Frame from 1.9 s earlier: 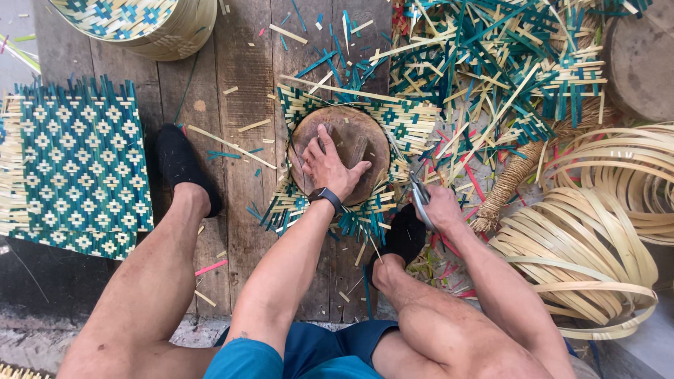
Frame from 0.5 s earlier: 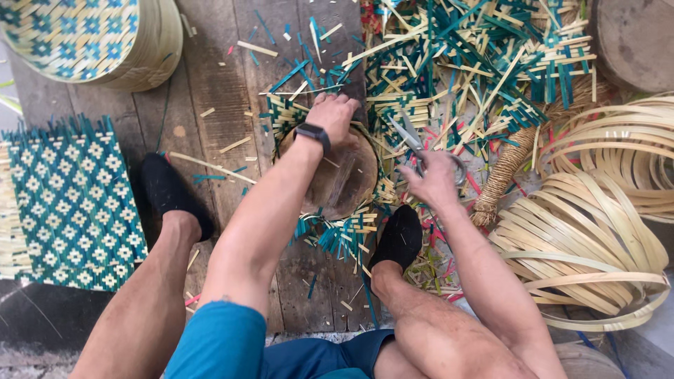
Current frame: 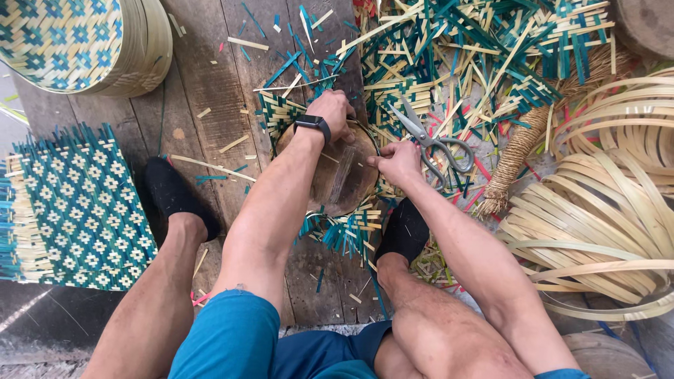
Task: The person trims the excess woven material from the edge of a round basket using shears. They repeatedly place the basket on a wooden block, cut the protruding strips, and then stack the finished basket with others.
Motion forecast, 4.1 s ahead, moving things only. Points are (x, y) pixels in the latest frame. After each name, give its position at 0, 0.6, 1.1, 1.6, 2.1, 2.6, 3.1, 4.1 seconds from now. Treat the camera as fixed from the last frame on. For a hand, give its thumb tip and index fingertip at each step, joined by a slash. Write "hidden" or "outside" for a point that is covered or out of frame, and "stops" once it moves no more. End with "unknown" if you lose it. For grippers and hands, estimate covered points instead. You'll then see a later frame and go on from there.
metal shears: (427, 142) (422, 150) (396, 166) (388, 149) (386, 157) (392, 147) (389, 148) (396, 147)
round wooden block with two handles: (331, 168) (318, 178) (320, 177) (322, 179) (323, 180) stops
round teal and cream woven basket: (331, 168) (318, 178) (320, 177) (322, 179) (323, 180) stops
ragged teal and cream woven offcut: (339, 230) (333, 245) (330, 244) (330, 247) (332, 250) (329, 252) (323, 253) (255, 206)
left hand: (347, 142)/(351, 115) (342, 191)/(291, 154) (347, 191)/(295, 153) (348, 195)/(298, 153) (346, 202)/(303, 153) (346, 203)/(304, 153) (345, 207)/(311, 151) (333, 215)/(329, 157)
right hand: (369, 162)/(383, 154) (432, 186)/(443, 169) (396, 188)/(420, 169) (396, 163)/(416, 151) (391, 177)/(411, 156) (399, 158)/(418, 144) (395, 165)/(416, 142) (405, 155)/(421, 144)

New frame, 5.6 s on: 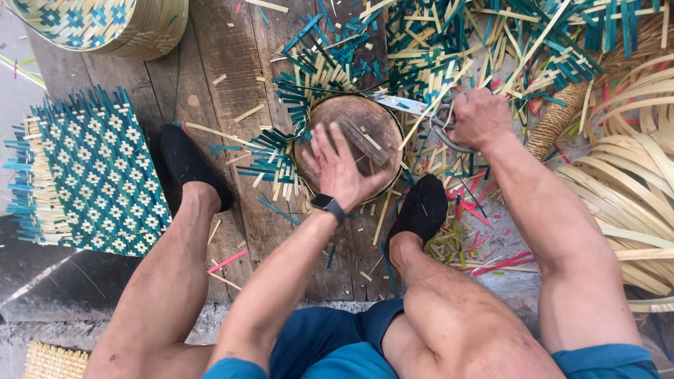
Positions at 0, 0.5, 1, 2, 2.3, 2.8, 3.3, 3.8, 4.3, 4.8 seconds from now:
metal shears: (423, 109) (423, 111) (425, 111) (424, 109) (417, 112) (432, 103) (443, 109) (418, 113) (421, 106) (401, 113)
round wooden block with two handles: (350, 148) (351, 150) (352, 151) (347, 149) (350, 149) (356, 152) (358, 154) (354, 160) (354, 161) (356, 165)
round teal and cream woven basket: (350, 148) (351, 150) (352, 151) (347, 149) (350, 149) (355, 152) (358, 154) (354, 160) (354, 161) (356, 165)
ragged teal and cream woven offcut: (311, 86) (345, 78) (366, 75) (381, 77) (381, 77) (410, 79) (422, 105) (442, 131) (421, 85) (432, 37)
left hand: (381, 173)/(336, 121) (385, 170)/(345, 125) (377, 184)/(362, 127) (364, 175)/(350, 131) (390, 153)/(339, 118) (390, 170)/(356, 121) (383, 188)/(374, 133) (367, 199)/(380, 147) (358, 204)/(383, 153) (354, 208)/(386, 168)
right hand: (449, 123)/(463, 107) (446, 115)/(464, 109) (450, 117)/(467, 110) (444, 114)/(459, 99) (420, 119)/(442, 93) (445, 124)/(471, 94) (449, 125)/(463, 111) (453, 130)/(458, 114) (440, 105)/(455, 105) (426, 125)/(440, 103)

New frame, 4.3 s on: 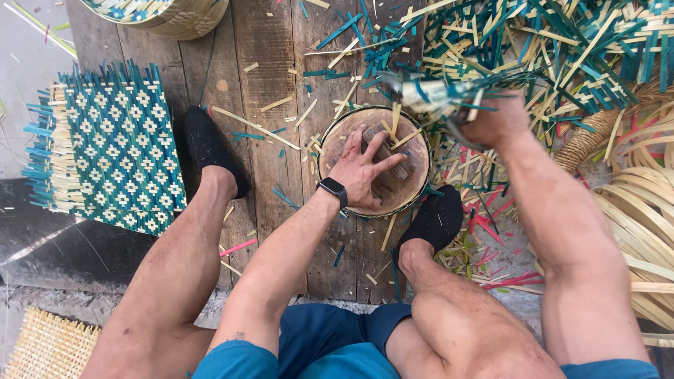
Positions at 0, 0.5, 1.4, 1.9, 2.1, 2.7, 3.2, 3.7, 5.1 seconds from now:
metal shears: (448, 114) (428, 118) (500, 129) (497, 114) (486, 97) stops
round wooden block with two handles: (374, 161) (375, 166) (365, 142) (373, 156) (373, 156) (384, 161) (382, 161) (379, 154) (378, 146)
round teal and cream woven basket: (374, 161) (375, 166) (366, 142) (375, 156) (375, 156) (384, 162) (382, 161) (378, 154) (380, 143)
ragged teal and cream woven offcut: (448, 93) (465, 46) hidden hidden hidden hidden hidden hidden hidden
left hand: (374, 204)/(405, 156) (368, 208)/(405, 171) (395, 166)/(368, 116) (364, 112)/(349, 86) (377, 115)/(372, 98) (389, 113)/(382, 100) (411, 104)/(396, 106) (352, 103)/(344, 105) (350, 183)/(351, 189)
right hand: (464, 114)/(479, 115) (449, 132)/(464, 112) (510, 150)/(527, 142) (479, 153)/(512, 133) (442, 153)/(442, 141) (427, 148)/(439, 140) (425, 159)/(428, 156) (426, 165)/(425, 164) (426, 169)/(427, 173)

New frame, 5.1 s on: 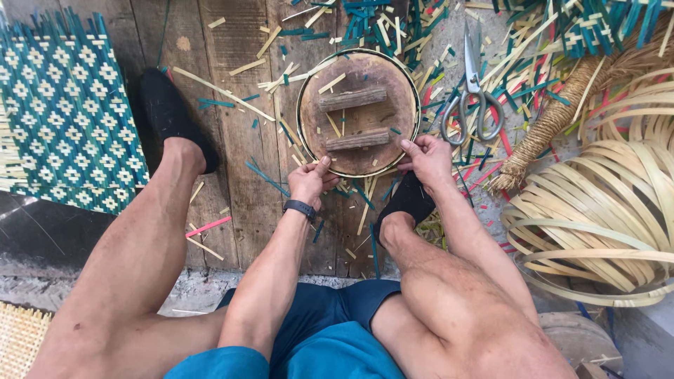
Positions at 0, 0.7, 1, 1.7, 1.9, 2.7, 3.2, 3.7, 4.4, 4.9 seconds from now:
round wooden block with two handles: (357, 114) (382, 97) (462, 89) (471, 114) (472, 112) (473, 117) (471, 113) (473, 115) (333, 84) (325, 104)
round teal and cream woven basket: (357, 114) (370, 78) (307, 86) (328, 82) (327, 84) (344, 76) outside outside outside outside
square teal and cream woven mat: (63, 118) (63, 118) (63, 118) (63, 118) (63, 118) (63, 118) (63, 118) (63, 118) (63, 118) (49, 117)
left hand: (326, 156)/(327, 163) (354, 109)/(343, 80) (238, 93)/(258, 84) (274, 72)/(250, 55) (265, 53)/(261, 50) (288, 133)/(307, 118) outside outside (281, 69)/(289, 68) (137, 124)/(124, 120)
right hand: (404, 141)/(405, 145) (357, 151)/(399, 83) (466, 112)/(487, 70) (438, 129)/(487, 77) (440, 129)/(485, 77) (439, 131)/(484, 80) (441, 132)/(485, 77) (443, 133)/(488, 79) (386, 85)/(375, 88) (404, 138)/(402, 135)

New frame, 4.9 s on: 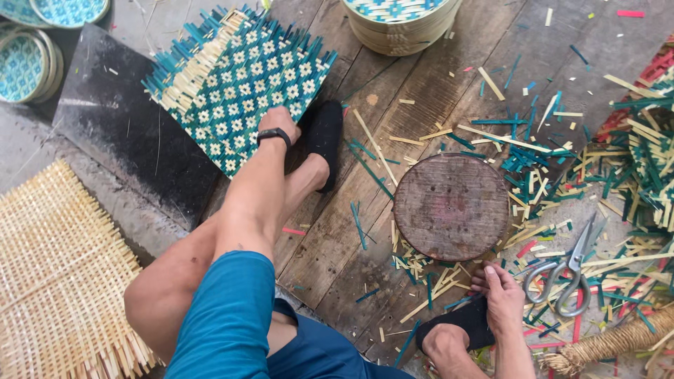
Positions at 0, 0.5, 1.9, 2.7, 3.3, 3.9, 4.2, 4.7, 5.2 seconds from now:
square teal and cream woven mat: (244, 89) (249, 111) (505, 210) (503, 213) (509, 214) stops
bamboo hoop: hidden hidden hidden outside outside outside outside outside (534, 291)
left hand: (292, 128)/(284, 119) (239, 26)/(241, 30) (411, 178)/(395, 176) (403, 155)/(378, 128) (394, 148)/(375, 127) (540, 232)/(556, 209) outside (551, 211)/(544, 286) (513, 175)/(511, 209)
right hand: (489, 269)/(485, 264) (510, 259)/(495, 251) (514, 253)/(514, 246) outside outside outside outside (543, 322)/(568, 317) (660, 265)/outside

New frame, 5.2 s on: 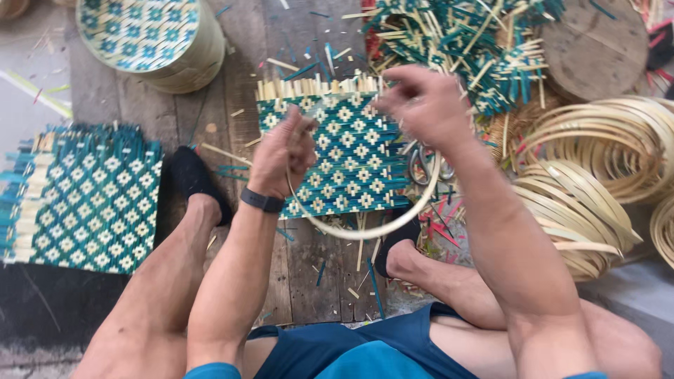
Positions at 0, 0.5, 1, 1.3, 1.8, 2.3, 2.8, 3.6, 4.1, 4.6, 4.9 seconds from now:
square teal and cream woven mat: (335, 151) (335, 151) (335, 151) (335, 151) (335, 151) (335, 151) (335, 151) (335, 151) (317, 114) stops
bamboo hoop: (360, 168) (347, 156) (334, 130) (326, 122) (328, 151) (326, 152) (326, 150) (324, 156) (326, 145) stops
left hand: (288, 106)/(313, 130) (278, 97)/(281, 119) (254, 102)/(257, 123) (248, 101)/(259, 119) (280, 158)/(275, 152) (277, 154)/(272, 152) (276, 155)/(271, 152) (276, 160)/(272, 155) (312, 104)/(309, 103) (313, 101)/(311, 101) (314, 103)/(312, 108)
right hand: (382, 96)/(387, 76) (400, 101)/(385, 119) (413, 100)/(404, 132) (410, 109)/(392, 117) (376, 145)/(376, 131) (373, 146)/(377, 141) (375, 147)/(378, 142) (360, 153)/(373, 133) (321, 194)/(303, 157) (307, 200)/(303, 162) (327, 105)/(328, 97)

